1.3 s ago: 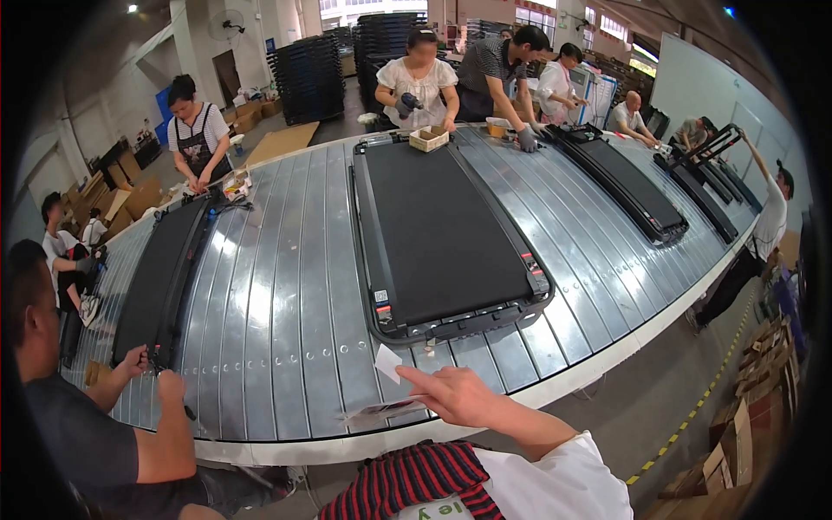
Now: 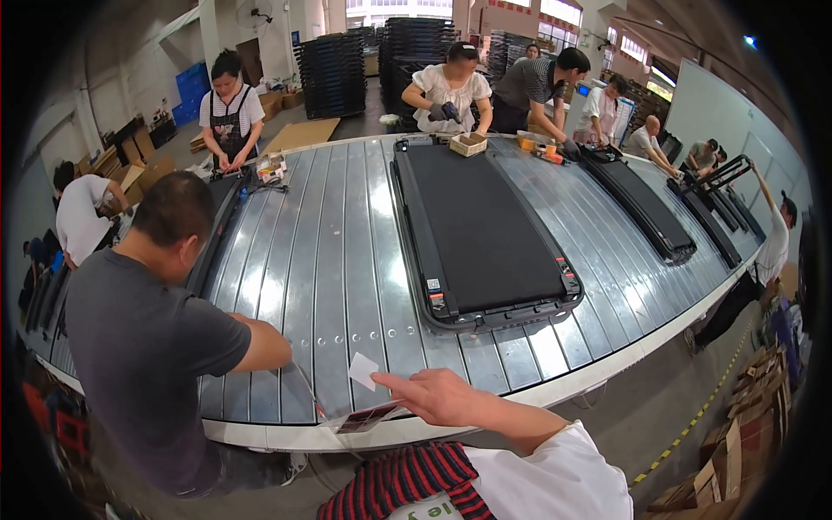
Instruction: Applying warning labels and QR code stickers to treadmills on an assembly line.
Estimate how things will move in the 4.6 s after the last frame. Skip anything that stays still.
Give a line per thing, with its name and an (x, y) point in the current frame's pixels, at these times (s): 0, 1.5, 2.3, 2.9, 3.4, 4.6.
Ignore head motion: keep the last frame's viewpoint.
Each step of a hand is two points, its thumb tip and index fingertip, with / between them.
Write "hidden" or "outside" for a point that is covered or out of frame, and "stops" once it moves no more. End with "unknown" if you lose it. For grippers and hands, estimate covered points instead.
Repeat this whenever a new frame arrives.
bunch of sticker sheets: (364, 417) (331, 462) (389, 407) (377, 412) (363, 416) (353, 412)
red and black warning label: (364, 370) (296, 431) (382, 354) (365, 356) (344, 364) (348, 386)
left hand: (138, 481)/(155, 488) (332, 471)/(334, 455) (383, 412)/(387, 403) (371, 420)/(375, 411) (359, 425)/(365, 412) (349, 435)/(357, 414)
right hand: (402, 403)/(378, 374) (351, 445)/(310, 429) (418, 385)/(397, 353) (401, 387)/(377, 355) (380, 398)/(356, 364) (366, 408)/(341, 370)

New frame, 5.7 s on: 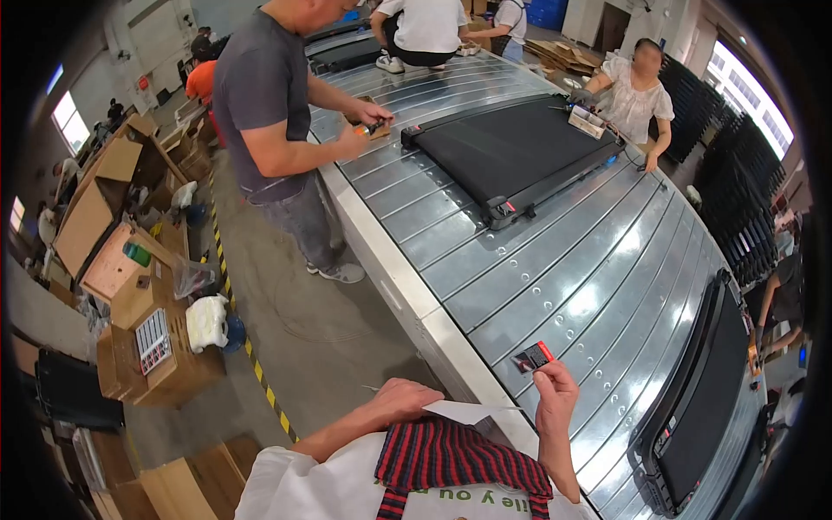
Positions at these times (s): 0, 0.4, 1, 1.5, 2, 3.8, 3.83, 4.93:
bunch of sticker sheets: (452, 409) (457, 370) (440, 265) (457, 223) (469, 216) stops
red and black warning label: (533, 357) (520, 332) (520, 268) (520, 224) (517, 214) stops
left hand: (424, 406)/(440, 401) (423, 364)/(438, 359) (425, 250)/(431, 253) (457, 213)/(461, 215) (479, 210)/(481, 211) stops
right hand: (535, 377)/(539, 372) (527, 341)/(530, 340) (527, 273)/(526, 275) (525, 227)/(523, 230) (519, 217)/(519, 220) stops

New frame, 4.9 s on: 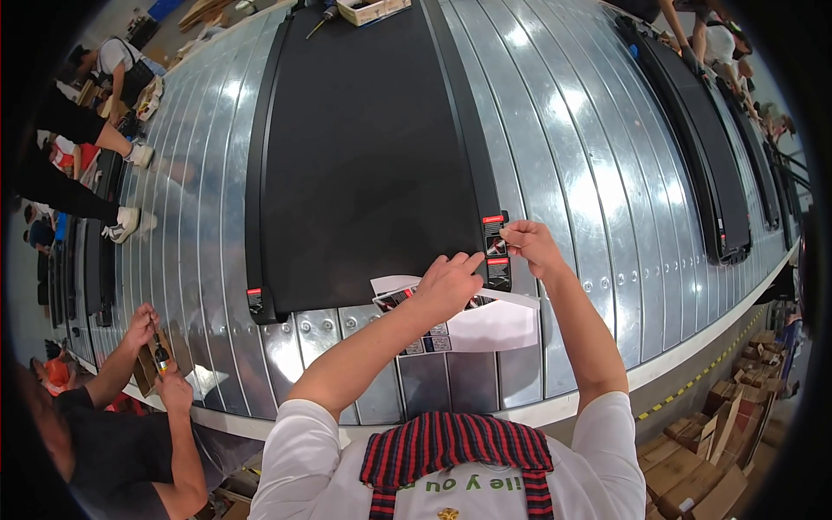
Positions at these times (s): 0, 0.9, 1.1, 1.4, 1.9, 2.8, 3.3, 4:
bunch of sticker sheets: (462, 321) (461, 324) (459, 324) (459, 325) (456, 321) (377, 328) (332, 381) (328, 410)
left hand: (468, 292)/(467, 289) (465, 293)/(465, 289) (464, 293)/(465, 289) (468, 295)/(464, 291) (469, 296)/(466, 290) (343, 326)/(356, 308) (309, 410)/(310, 369) (338, 435)/(352, 424)
right hand: (504, 231)/(504, 234) (500, 230)/(502, 234) (500, 230)/(502, 234) (500, 230)/(502, 233) (497, 235)/(510, 226) (494, 313)/(476, 297) (426, 424)/(426, 419) (350, 496)/(335, 498)

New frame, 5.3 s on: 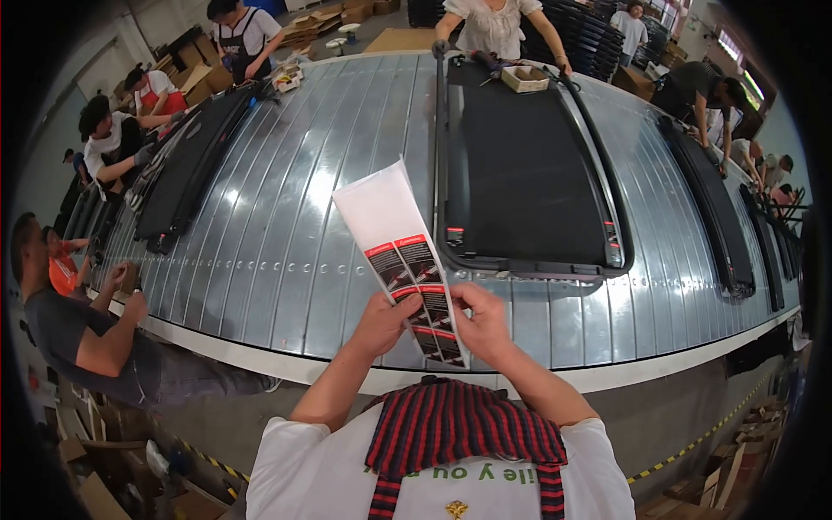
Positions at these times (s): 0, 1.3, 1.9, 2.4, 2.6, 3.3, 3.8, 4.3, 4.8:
bunch of sticker sheets: (403, 264) (477, 261) (425, 310) (441, 287) (440, 288) (436, 276) stops
left hand: (417, 295)/(428, 286) (456, 298)/(456, 296) (405, 286)/(407, 289) (425, 268)/(427, 269) (426, 267)/(427, 269) (431, 259)/(431, 259) (430, 261)/(431, 260) (429, 258)/(429, 257) (437, 252)/(436, 254)
right hand: (451, 302)/(446, 295) (460, 290)/(459, 284) (479, 230)/(481, 234) (463, 226)/(465, 228) stops

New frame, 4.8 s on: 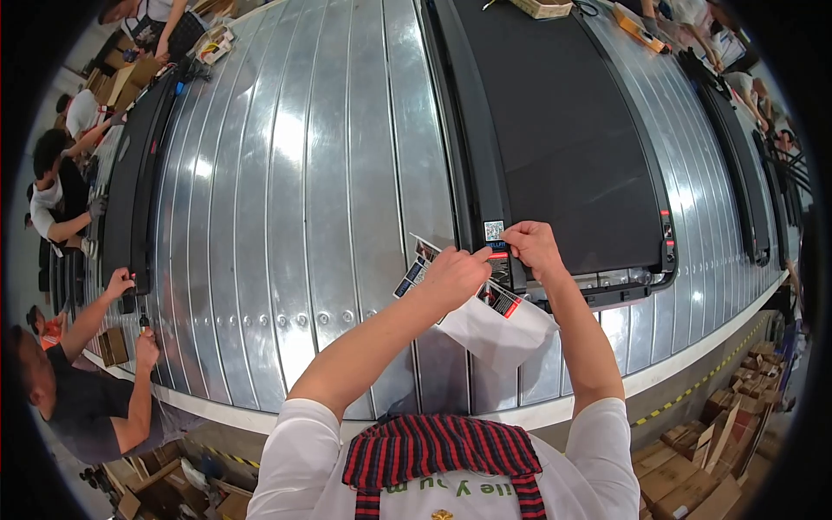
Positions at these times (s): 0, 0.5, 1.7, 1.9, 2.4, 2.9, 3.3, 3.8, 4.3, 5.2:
bunch of sticker sheets: (484, 315) (464, 324) (303, 368) (256, 394) (241, 401) (235, 400) (301, 429) (400, 422) (346, 404) (305, 399)
left hand: (474, 278)/(472, 279) (443, 294)/(443, 294) (299, 417)/(301, 374) (276, 436)/(273, 395) unknown
right hand: (504, 234)/(504, 238) (494, 239)/(493, 222) (394, 373)/(397, 363) (367, 399)/(368, 390) (305, 464)/(307, 444) (298, 457)/(295, 440) (368, 475)/(369, 458) (422, 465)/(426, 448) (410, 451)/(397, 435) (321, 427)/(324, 422)

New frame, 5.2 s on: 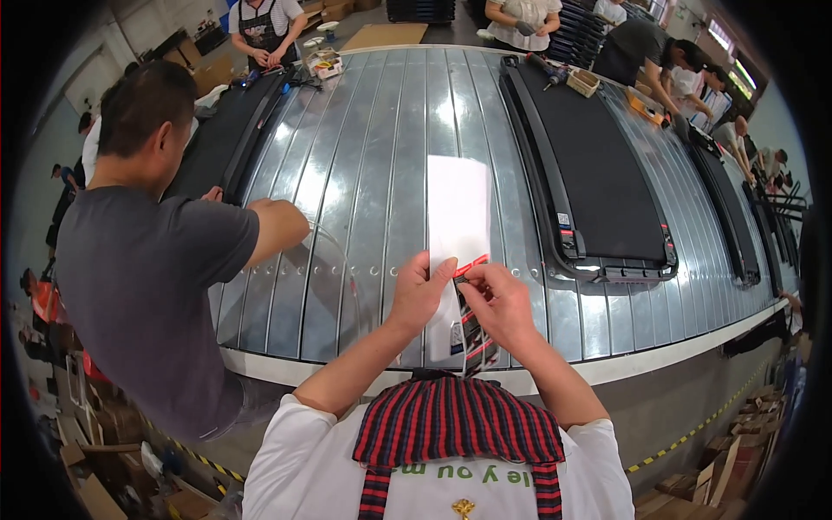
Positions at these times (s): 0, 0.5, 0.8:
bunch of sticker sheets: (460, 260) (433, 247) (421, 242)
left hand: (449, 260)/(451, 259) (450, 280)/(453, 280) (446, 285)/(450, 285)
right hand: (468, 286)/(473, 278) (459, 294)/(464, 288) (456, 294)/(458, 289)

